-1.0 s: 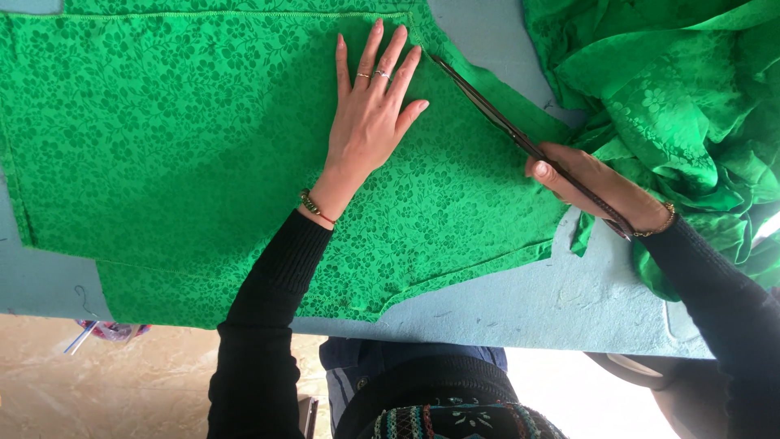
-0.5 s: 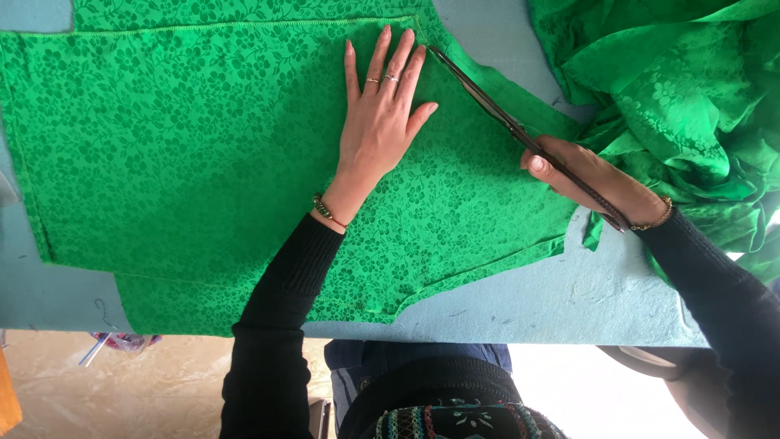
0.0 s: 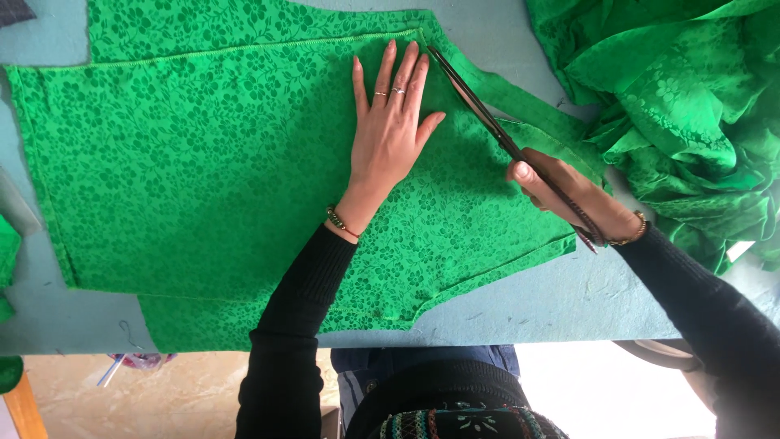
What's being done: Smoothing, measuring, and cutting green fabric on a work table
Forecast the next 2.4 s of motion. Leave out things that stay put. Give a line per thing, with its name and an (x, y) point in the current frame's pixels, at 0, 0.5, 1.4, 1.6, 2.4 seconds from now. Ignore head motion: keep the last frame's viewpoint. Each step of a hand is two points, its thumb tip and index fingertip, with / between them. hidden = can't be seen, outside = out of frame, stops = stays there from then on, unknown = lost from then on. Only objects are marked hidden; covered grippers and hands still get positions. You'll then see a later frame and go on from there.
large black tailor's scissors: (508, 144) (492, 145) (469, 140) stops
left hand: (449, 112)/(426, 55) (448, 112)/(422, 54) (441, 105)/(423, 50) (437, 103)/(423, 51) (436, 101)/(425, 51)
right hand: (517, 168)/(511, 188) (491, 172)/(514, 190) (477, 163)/(466, 191) (469, 160)/(460, 188) (471, 156)/(465, 188)

